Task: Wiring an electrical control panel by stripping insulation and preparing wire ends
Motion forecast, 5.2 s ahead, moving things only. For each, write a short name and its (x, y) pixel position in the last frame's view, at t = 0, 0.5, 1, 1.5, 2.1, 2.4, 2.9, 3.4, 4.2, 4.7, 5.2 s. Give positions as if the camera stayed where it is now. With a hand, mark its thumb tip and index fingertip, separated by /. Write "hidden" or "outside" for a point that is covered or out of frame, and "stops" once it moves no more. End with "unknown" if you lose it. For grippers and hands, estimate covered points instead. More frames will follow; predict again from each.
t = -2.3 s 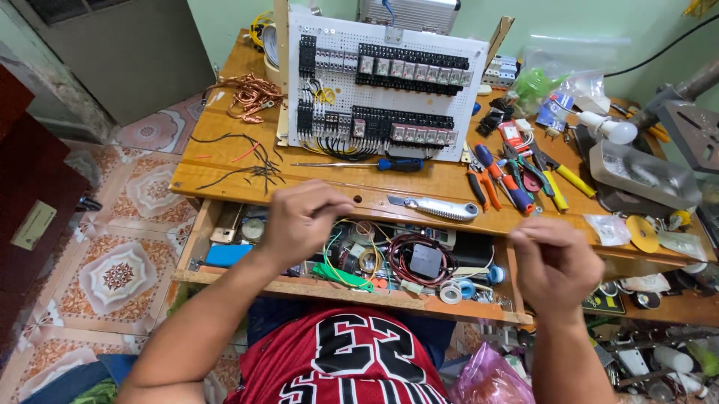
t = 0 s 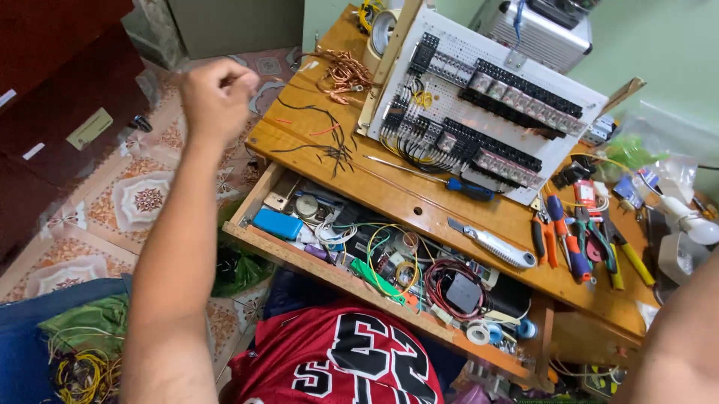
thin yellow wire with bare copper end: hidden (483, 172) (487, 187) (495, 193) (485, 189) (462, 177) (430, 196) (453, 203) (450, 203) (474, 196) (452, 202)
left hand: (251, 74)/(255, 78) (432, 152)/(437, 164) (464, 178)/(466, 184) (449, 194)/(451, 197) (446, 184)/(453, 177) (431, 155)/(437, 132) (434, 154)/(435, 128) (446, 188)/(460, 186) (442, 200)/(452, 190) (433, 186)/(444, 178) (445, 203)/(456, 199)

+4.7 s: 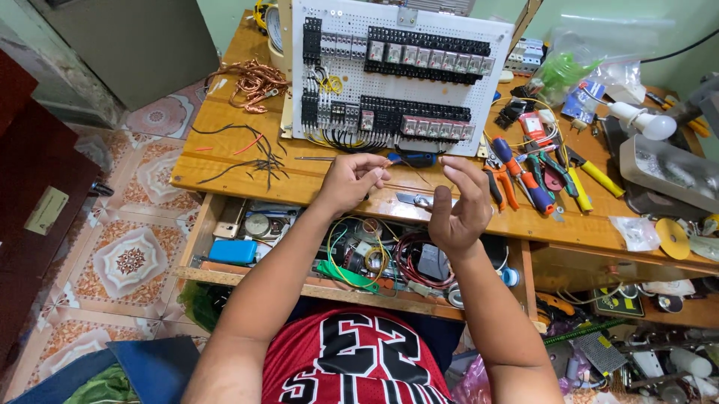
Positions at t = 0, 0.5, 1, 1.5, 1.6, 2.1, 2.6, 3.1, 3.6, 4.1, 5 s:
thin yellow wire with bare copper end: (413, 174) (399, 185) (398, 184) (407, 175) (409, 175) (411, 159) (415, 156) (398, 169) (387, 183) (390, 186) (396, 185)
left hand: (380, 173)/(388, 161) (393, 187)/(404, 180) (396, 181)/(396, 168) (397, 175)/(403, 172) (399, 174)/(403, 171) (375, 160)/(382, 158) (370, 151)/(369, 146) (376, 156)/(374, 150) (381, 160)/(387, 155) (389, 166)/(390, 167) (395, 183)/(395, 179)
right hand: (442, 188)/(446, 169) (392, 189)/(390, 165) (403, 181)/(400, 177) (415, 174)/(413, 174) (418, 171)/(415, 174) (443, 158)/(441, 161) (451, 155)/(448, 161) (415, 172)/(415, 173) (404, 182)/(402, 184) (399, 183)/(400, 185) (399, 184)/(396, 180)

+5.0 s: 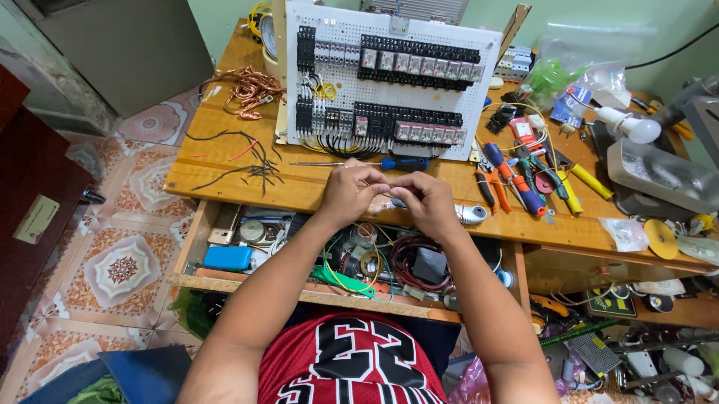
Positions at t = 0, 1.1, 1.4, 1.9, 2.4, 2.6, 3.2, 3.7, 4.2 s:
thin yellow wire with bare copper end: (389, 189) (399, 180) (392, 182) (387, 181) (391, 188) (384, 185) (380, 189) (375, 195) (377, 197)
left hand: (388, 186)/(387, 182) (391, 176)/(400, 176) (386, 169)/(392, 171) (383, 172)/(383, 168) (394, 185)/(392, 181) (386, 176)/(379, 170) (383, 183)/(379, 176) (371, 211)/(371, 200) (373, 212)/(373, 205)
right hand: (391, 187)/(388, 183) (404, 176)/(403, 177) (391, 180)/(390, 179) (391, 181)/(392, 184) (388, 190)/(381, 182) (385, 186)/(382, 184) (380, 191)/(380, 188) (376, 202)/(367, 191) (375, 204)/(378, 199)

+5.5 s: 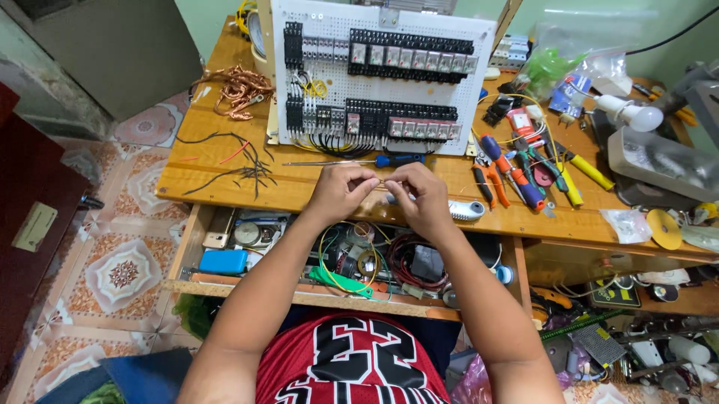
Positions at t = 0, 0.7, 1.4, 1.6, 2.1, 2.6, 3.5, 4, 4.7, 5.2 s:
left hand: (377, 180)/(378, 179) (383, 180)/(386, 176) (385, 193)/(391, 191) (381, 188)/(391, 186) (388, 188)/(389, 172) (383, 182)/(385, 174) (380, 183)/(380, 175) (391, 201)/(389, 176) (389, 184)/(389, 186) (381, 174)/(382, 176)
right hand: (387, 181)/(386, 177) (407, 170)/(400, 168) (378, 195)/(382, 185) (381, 189)/(383, 183) (390, 184)/(393, 179) (389, 180)/(390, 174) (381, 188)/(382, 178) (391, 183)/(392, 177) (388, 192)/(390, 187) (381, 189)/(386, 171)

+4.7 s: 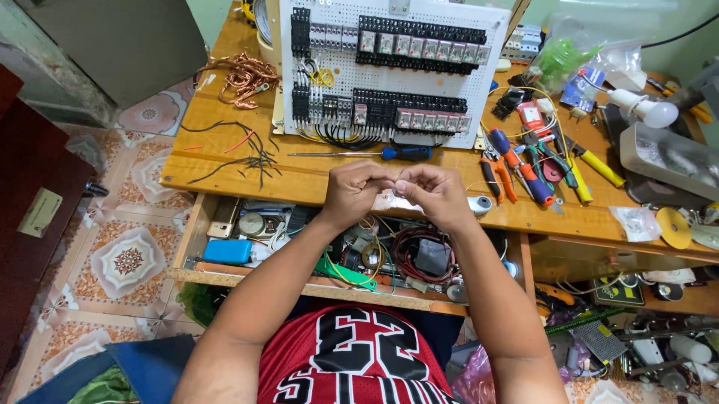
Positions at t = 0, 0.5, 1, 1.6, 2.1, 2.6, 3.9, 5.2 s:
thin yellow wire with bare copper end: (394, 182) (394, 179) (397, 175) (394, 173) (394, 174) (406, 164) (393, 172) (405, 176)
left hand: (397, 177)/(397, 179) (389, 167)/(389, 169) (397, 178)/(394, 159) (390, 170)/(391, 169) (394, 163)/(395, 160) (400, 161)/(404, 158) (388, 164)/(385, 164) (395, 192)/(394, 192)
right hand: (395, 185)/(397, 180) (388, 181)/(393, 164) (399, 170)/(396, 170) (399, 171)/(401, 166) (398, 174)/(398, 172) (413, 160)/(410, 158) (400, 174)/(392, 173) (408, 168)/(403, 168)

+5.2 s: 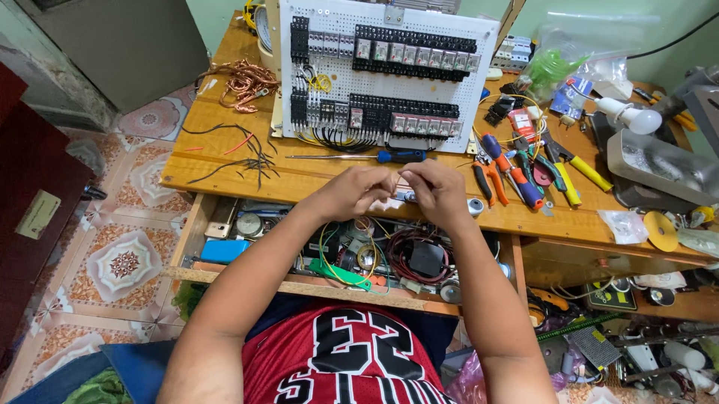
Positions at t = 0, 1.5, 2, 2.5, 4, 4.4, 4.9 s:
thin yellow wire with bare copper end: (401, 180) (405, 161) (398, 165) (401, 174) (394, 177) (384, 173) (389, 181)
left hand: (391, 195)/(390, 195) (397, 163)/(397, 162) (396, 167)/(394, 164) (398, 176)/(392, 170) (390, 169)/(389, 167) (377, 154)/(373, 160) (389, 178)/(388, 180)
right hand: (404, 171)/(399, 171) (408, 167)/(415, 144) (402, 166)/(400, 158) (396, 172)/(395, 168) (400, 182)/(400, 180) (389, 184)/(389, 185) (390, 181)/(388, 183)

